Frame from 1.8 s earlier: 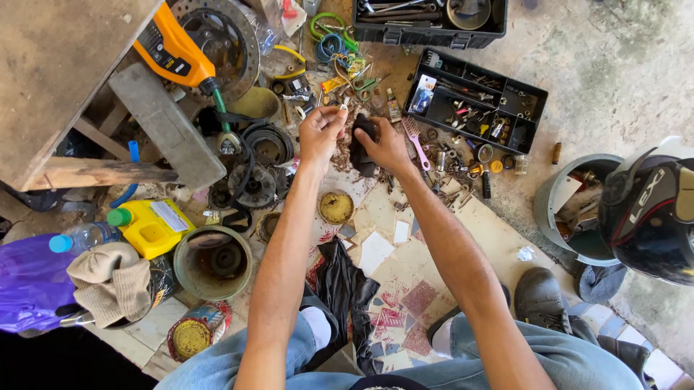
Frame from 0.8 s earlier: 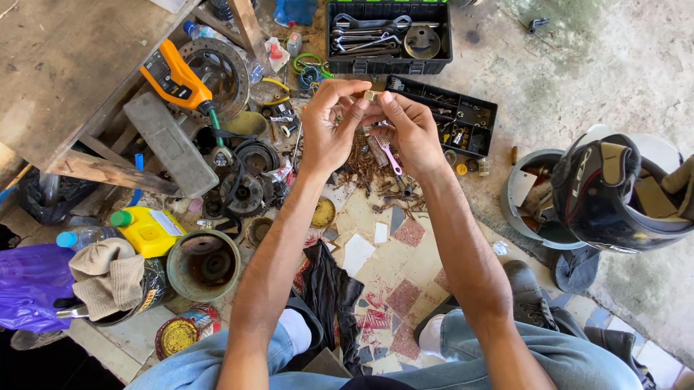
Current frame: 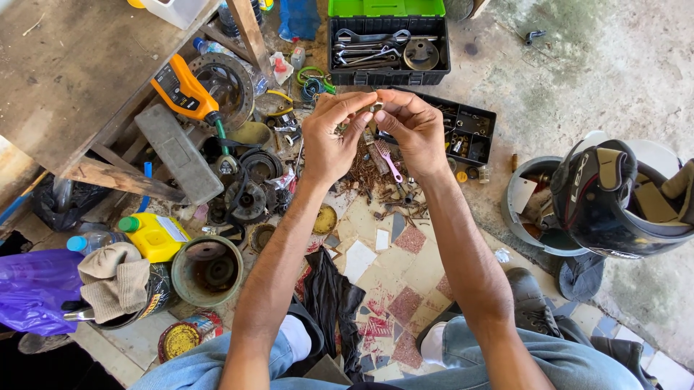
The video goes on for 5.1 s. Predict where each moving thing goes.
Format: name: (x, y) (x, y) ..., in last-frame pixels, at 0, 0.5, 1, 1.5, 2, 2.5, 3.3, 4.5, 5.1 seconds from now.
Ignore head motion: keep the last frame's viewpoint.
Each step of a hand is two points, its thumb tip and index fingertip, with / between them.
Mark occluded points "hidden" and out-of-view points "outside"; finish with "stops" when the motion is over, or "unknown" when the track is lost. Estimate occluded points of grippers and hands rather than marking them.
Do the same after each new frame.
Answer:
small metal nut: (376, 106) (394, 108) (453, 114) (484, 81) (470, 94) (458, 113) stops
small metal nut: (339, 129) hidden hidden hidden hidden (452, 109) (455, 121) stops
left hand: (373, 113)/(373, 93) (389, 115)/(387, 104) (449, 118)/(463, 98) (480, 84)/(487, 67) (468, 94)/(471, 82) (456, 114)/(457, 107) (450, 114)/(451, 106) (442, 111)/(443, 101) (414, 133)/(413, 129)
right hand: (378, 117)/(380, 95) (395, 120)/(397, 98) (452, 120)/(452, 105) (486, 88)/(485, 82) (471, 99)/(472, 95) (461, 120)/(462, 115) (461, 128)/(470, 116) (471, 124)/(483, 107) (457, 139)/(465, 126)

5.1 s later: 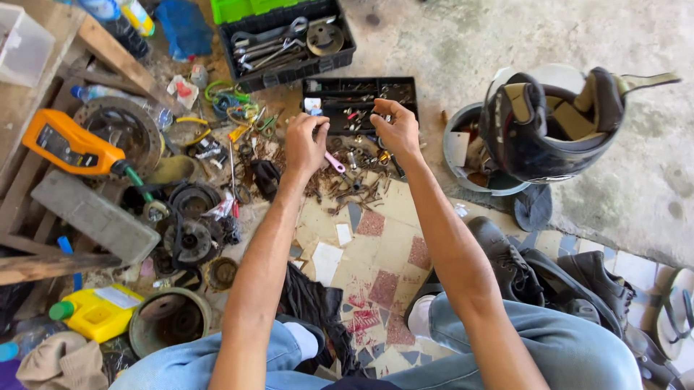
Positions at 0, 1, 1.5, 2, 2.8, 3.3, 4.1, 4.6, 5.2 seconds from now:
reddish sandpaper piece: hidden (314, 153) (315, 159) (319, 156) (322, 146) (300, 109) (277, 99) (309, 56) (263, 92)
long rusty nail: hidden hidden hidden (288, 146) (285, 136) (265, 90) (259, 90) (296, 104) (292, 103)
left hand: (328, 124)/(325, 120) (297, 179)/(295, 176) (295, 176)/(293, 178) (292, 147)/(288, 137) (276, 128)/(276, 119) (253, 85)/(249, 82) (254, 104)/(255, 117) (294, 124)/(296, 138) (277, 118)/(286, 107)
right hand: (373, 116)/(377, 100) (311, 167)/(313, 161) (320, 159)/(321, 155) (329, 169)/(323, 158) (332, 147)/(335, 148) (308, 113)/(310, 103) (272, 102)/(264, 96) (308, 57)/(299, 53) (266, 97)/(271, 79)

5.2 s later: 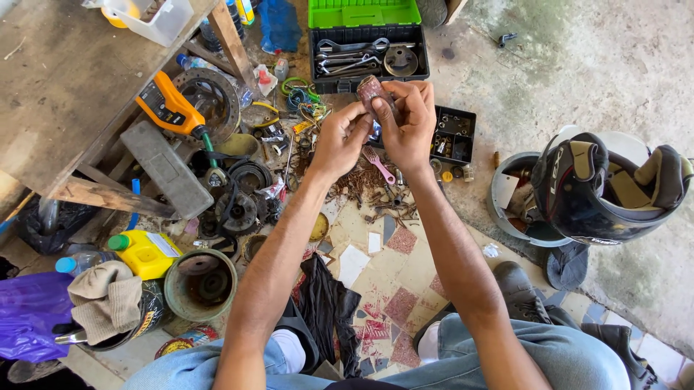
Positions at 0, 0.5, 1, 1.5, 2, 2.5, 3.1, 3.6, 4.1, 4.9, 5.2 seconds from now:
reddish sandpaper piece: (372, 95) (428, 75) (365, 100) (425, 66) (367, 97) (391, 77) (369, 93) (390, 97) (409, 68) (354, 111) (396, 87)
long rusty nail: (385, 111) (381, 110) (376, 107) (370, 104) (367, 102) (364, 100) (361, 110) (352, 82) (389, 122) (343, 101) (357, 114)
left hand: (373, 119)/(382, 112) (369, 128)/(376, 116) (362, 115)/(364, 113) (362, 120)/(363, 114) (362, 121)/(361, 118) (356, 118)/(356, 114) (353, 122)/(354, 122) (339, 107)/(356, 97) (377, 140)/(388, 116) (342, 115)/(347, 108) (339, 125)/(343, 115)
right hand: (375, 99)/(386, 85) (432, 79)/(440, 70) (367, 103)/(379, 90) (428, 67)/(438, 56) (369, 100)/(384, 90) (394, 83)/(406, 71) (374, 93)/(383, 83) (393, 99)/(402, 83) (412, 69)/(421, 59) (357, 114)/(364, 99) (398, 87)/(406, 79)

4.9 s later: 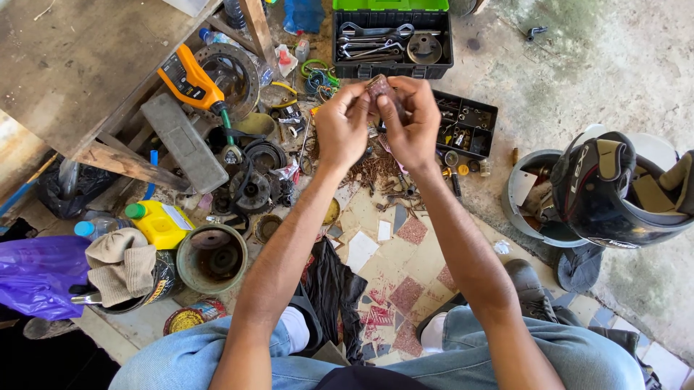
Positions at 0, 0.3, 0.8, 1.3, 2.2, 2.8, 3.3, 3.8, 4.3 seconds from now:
black cloth rag: (332, 152) (332, 152) (332, 152) (332, 152) (346, 122) (367, 85) (389, 71) (454, 46) (382, 89)
reddish sandpaper piece: (381, 93) (424, 71) (376, 132) hidden hidden (379, 154) stops
long rusty nail: (371, 82) (383, 97) (337, 124) (326, 136) (320, 110) hidden hidden (370, 84) (373, 93)
left hand: (369, 97)/(374, 89) (363, 108)/(368, 98) (333, 129)/(336, 132) (325, 140)/(326, 140) (322, 117)/(324, 111) (356, 98)/(362, 77) (378, 100)/(372, 81) (366, 108)/(365, 71) (375, 114)/(382, 82)
right hand: (384, 96)/(393, 81) (426, 72)/(435, 64) (377, 132)/(380, 127) (363, 144)/(365, 140) (366, 113)/(366, 120) (365, 81)/(372, 44) (383, 72)/(383, 55) (460, 26)/(449, 26) (376, 84)/(374, 77)

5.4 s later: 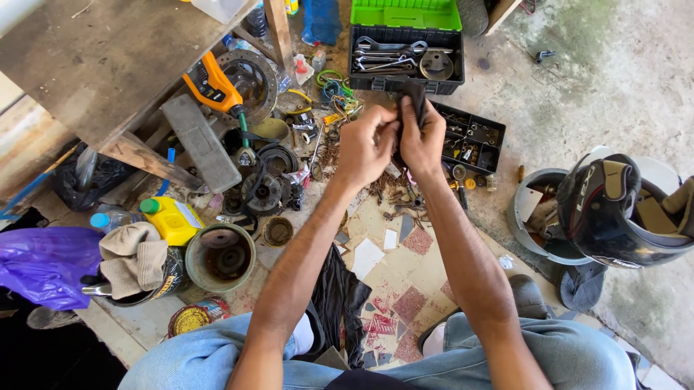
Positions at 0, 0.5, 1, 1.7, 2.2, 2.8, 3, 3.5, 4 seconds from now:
black cloth rag: (411, 110) (405, 117) (357, 175) stops
long rusty nail: hidden (371, 103) (370, 108) (373, 114) (353, 82) outside outside outside (249, 18)
left hand: (394, 126)/(394, 123) (361, 117)/(363, 112) (362, 110)/(362, 104) (359, 101)/(359, 90) (335, 75)/(334, 61) outside outside (221, 2)/outside (235, 25)/(233, 17)
right hand: (405, 101)/(395, 107) (401, 105)/(404, 105) (389, 107)/(384, 96) (385, 130)/(388, 108) (370, 92)/(372, 77) outside outside outside (264, 11)/(267, 5)

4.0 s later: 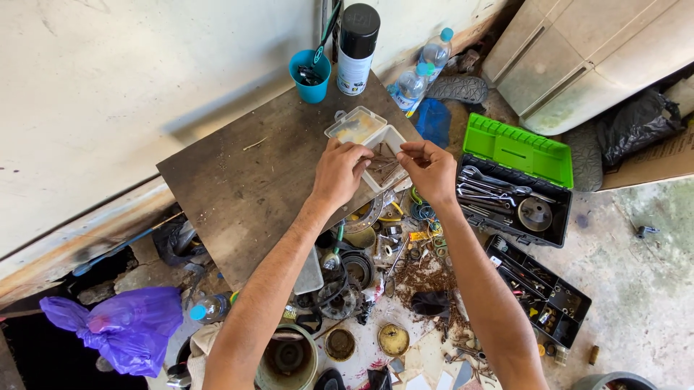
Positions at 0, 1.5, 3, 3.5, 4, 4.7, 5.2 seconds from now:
shiny metal socket: hidden (493, 326) (493, 326) (493, 326) (493, 326) (489, 301) (474, 312)
left hand: (369, 162)/(370, 156) (483, 197)/(485, 187) (500, 288)/(503, 283) (475, 318)/(472, 312) (482, 312)/(483, 303) (488, 305)/(488, 299) (471, 311)/(471, 302)
right hand: (400, 155)/(404, 149) (508, 213)/(513, 199) (534, 312)/(540, 306) (507, 315)/(511, 311) (507, 322)/(503, 313) (496, 310)/(498, 309) (491, 320)/(495, 313)

